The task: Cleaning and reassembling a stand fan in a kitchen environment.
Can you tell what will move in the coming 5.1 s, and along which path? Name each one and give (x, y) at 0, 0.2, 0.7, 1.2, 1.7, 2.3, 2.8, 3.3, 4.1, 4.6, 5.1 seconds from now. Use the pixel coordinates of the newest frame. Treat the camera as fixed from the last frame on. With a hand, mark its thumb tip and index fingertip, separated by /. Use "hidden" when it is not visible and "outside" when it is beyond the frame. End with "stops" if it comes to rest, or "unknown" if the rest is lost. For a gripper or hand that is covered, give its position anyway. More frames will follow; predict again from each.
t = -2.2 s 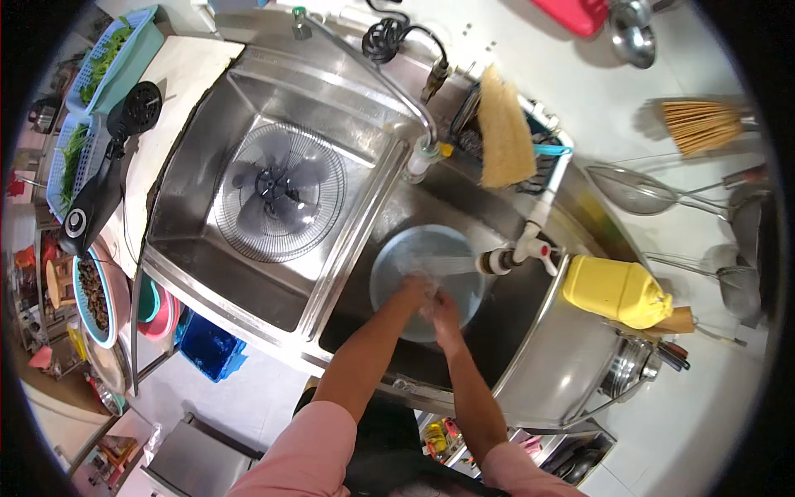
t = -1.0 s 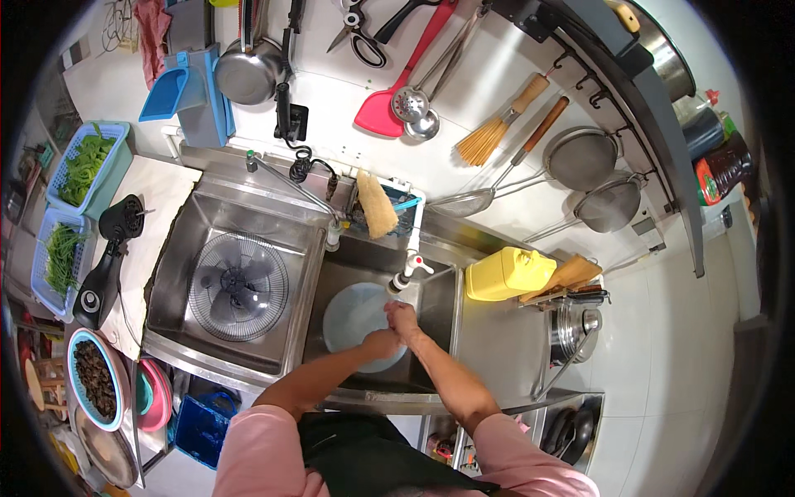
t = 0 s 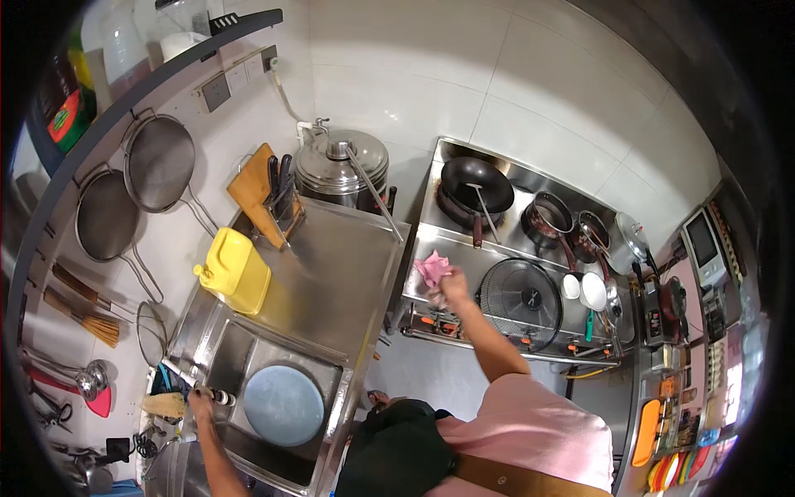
light blue plastic basin: (283, 405) (283, 405) (283, 405) (294, 422) (289, 395) (275, 395) (280, 398) (431, 408) (387, 341) hidden hidden
pink and grey striped rag: (439, 294) (461, 274) (392, 248) (362, 278) stops
left hand: (205, 383)/(206, 383) (204, 398)/(193, 394) (269, 435)/(264, 435) outside outside (292, 491)/(280, 487) (307, 487)/(304, 488) (300, 495)/(302, 496) outside outside (313, 490)/(314, 492)
right hand: (445, 278)/(447, 268) (461, 261)/(459, 257) (398, 234)/(396, 234) (316, 408)/(317, 408) (299, 369)/(301, 366) (260, 393)/(265, 386) (276, 355)/(287, 351) (481, 370)/(479, 374) (383, 350)/(385, 349) (404, 408)/(406, 407) (191, 480)/(196, 478)

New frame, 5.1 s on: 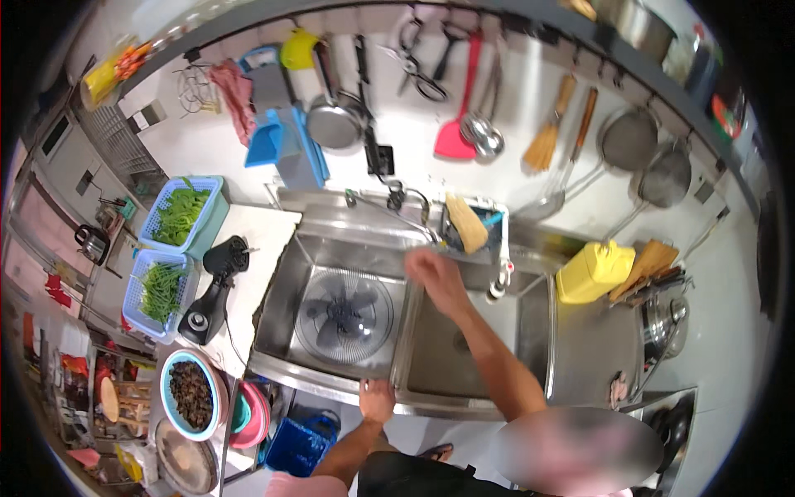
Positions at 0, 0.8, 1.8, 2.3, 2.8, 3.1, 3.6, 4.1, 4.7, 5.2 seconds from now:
black spray nozzle with coiled hose: (373, 152) (348, 258) (366, 308) (368, 321) (383, 310) (381, 277) (376, 319) (386, 305) (383, 277) (378, 329)
dark translucent fan blade: (340, 313) (340, 313) (358, 313) (353, 315) (348, 313) (352, 299) (349, 312) (352, 312) (378, 328) (322, 285)
left hand: (392, 385)/(388, 385) (341, 322)/(347, 318) (353, 336)/(343, 333) (355, 335)/(345, 328) (348, 331)/(343, 328) (347, 327)/(348, 312) (338, 338)/(340, 328) (334, 333)/(335, 323) (351, 348)/(354, 348) (306, 314)/(306, 308)
right hand: (415, 264)/(414, 268) (363, 272)/(362, 251) (382, 312)/(384, 302) (384, 324)/(388, 312) (397, 309)/(405, 311) (395, 287)/(408, 294) (389, 326)/(397, 324) (396, 312)/(404, 308) (397, 287)/(404, 284) (395, 335)/(403, 335)

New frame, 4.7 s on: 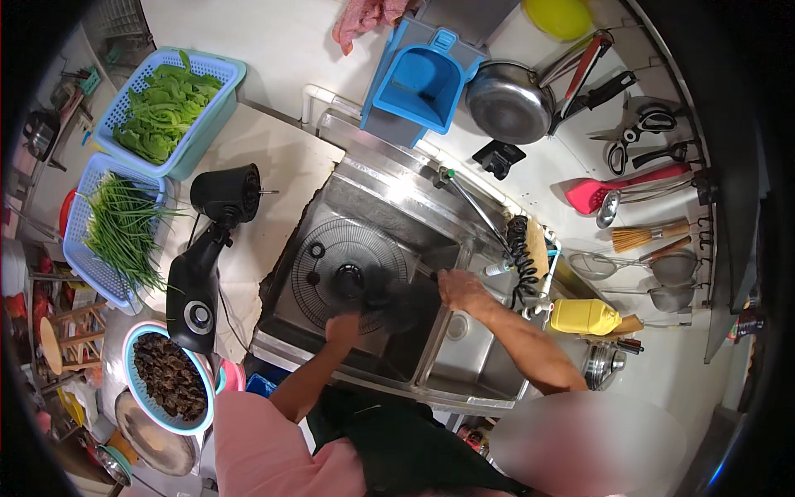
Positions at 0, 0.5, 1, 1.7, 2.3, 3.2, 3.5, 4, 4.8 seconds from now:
black spray nozzle with coiled hose: (437, 278) (417, 331) (390, 303) (405, 298) (430, 309) (433, 278) (415, 330) (425, 281) (410, 305)
dark translucent fan blade: (388, 307) (338, 249) (340, 239) (325, 230) (328, 240) (325, 235) (325, 236) (321, 232) (342, 248)
left hand: (352, 322)/(353, 321) (311, 281)/(311, 271) (309, 260)/(309, 251) (294, 253)/(295, 244) (297, 264)/(297, 254) (292, 262)/(292, 253) (292, 265)/(293, 256) (292, 262)/(293, 252) (310, 276)/(312, 267)
right hand: (443, 289)/(446, 285) (429, 338)/(433, 336) (398, 315)/(401, 308) (416, 307)/(421, 304) (435, 317)/(440, 321) (434, 287)/(437, 287) (428, 332)/(430, 332) (429, 289)/(429, 282) (420, 319)/(423, 313)

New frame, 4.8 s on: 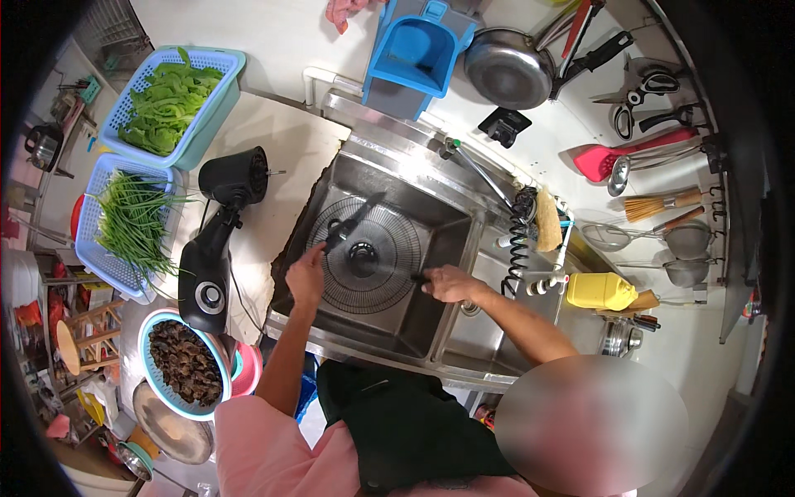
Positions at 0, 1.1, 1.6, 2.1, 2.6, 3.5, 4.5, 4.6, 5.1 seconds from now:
black spray nozzle with coiled hose: (421, 280) (415, 286) (417, 286) (417, 288) (416, 289) (410, 283) (404, 297) (399, 283) (396, 298)
dark translucent fan blade: (350, 225) (364, 257) (357, 250) (370, 251) stops
left hand: (320, 255)/(322, 246) (340, 255)/(343, 256) (345, 251)/(340, 250) (297, 199)/(284, 184) (258, 171)/(255, 149) (256, 114)/(274, 110) (342, 240)/(345, 241) (337, 240)/(339, 239) (329, 243)/(339, 241)
right hand: (431, 293)/(435, 287) (420, 304)/(429, 295) (422, 298)/(430, 284) (421, 300)/(427, 285) (421, 301)/(426, 287) (415, 295)/(420, 280) (412, 301)/(420, 303) (412, 295)/(420, 297) (407, 306)/(417, 303)

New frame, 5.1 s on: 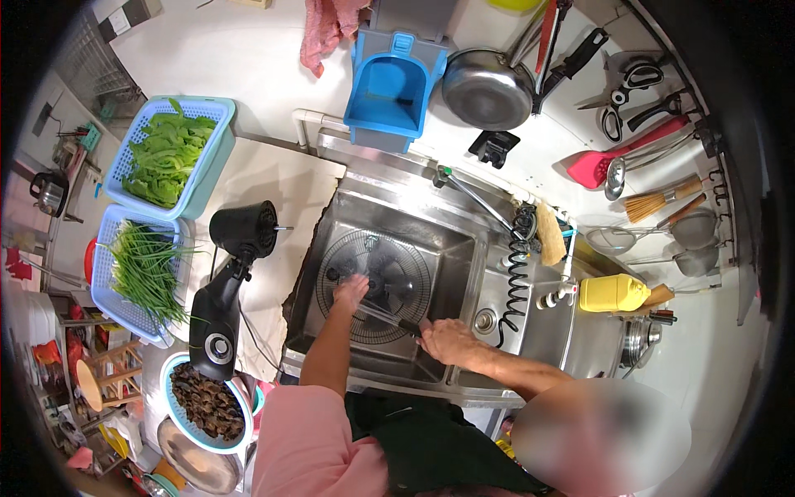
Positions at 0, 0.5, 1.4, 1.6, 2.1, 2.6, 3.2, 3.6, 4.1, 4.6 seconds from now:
black spray nozzle with coiled hose: (411, 328) (472, 332) (424, 320) (521, 228) (538, 143) (518, 151) stops
dark translucent fan blade: (374, 285) (374, 285) (374, 285) (374, 285) (374, 285) (374, 285) (395, 297) (440, 308) (373, 294) (373, 294)
round wire rear fan grille: (374, 287) (374, 287) (374, 287) (374, 287) (374, 287) (382, 288) (395, 290) (460, 311) (477, 320) (471, 326)
left hand: (347, 276)/(356, 274) (353, 296)/(356, 299) (380, 303)/(377, 307) (368, 302)/(367, 306) (360, 301)/(362, 310) (333, 309)/(329, 315) (357, 298)/(353, 289) (433, 319)/(426, 306) (354, 349)/(348, 341) (376, 367)/(365, 357)
right hand: (423, 335)/(432, 331) (476, 330)/(483, 328) (433, 327)/(435, 313) (493, 244)/(503, 228) (515, 147)/(530, 144) (517, 197)/(526, 187) (435, 342)/(434, 332) (423, 326)/(424, 317) (494, 323)/(486, 319) (502, 337)/(496, 335)

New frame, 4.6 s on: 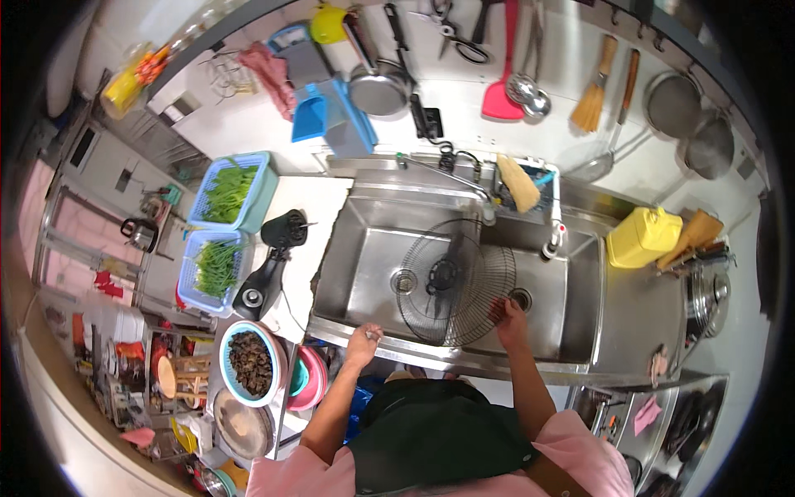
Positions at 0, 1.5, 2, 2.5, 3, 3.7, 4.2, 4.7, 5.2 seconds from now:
round wire rear fan grille: (452, 281) (366, 270) (422, 272) (412, 271) (383, 265) (231, 256) (269, 215) (304, 179) (307, 175)
black fan motor body: (270, 265) (270, 265) (276, 261) (283, 262) (283, 267) (284, 311) (287, 305) stops
left hand: (381, 332)/(375, 327) (331, 337)/(329, 319) (280, 262)/(268, 255) (298, 261)/(297, 253) (291, 255)/(287, 254) (272, 301)/(275, 290) (280, 298)/(277, 286) (282, 288)/(283, 287) (283, 289)/(284, 288)
right hand: (508, 300)/(502, 298) (439, 286)/(435, 286) (480, 305)/(477, 308) (471, 308)/(469, 311) (450, 295)/(450, 299) (320, 230)/(319, 231) (363, 188)/(360, 189) (403, 147)/(399, 149) (406, 146)/(400, 148)

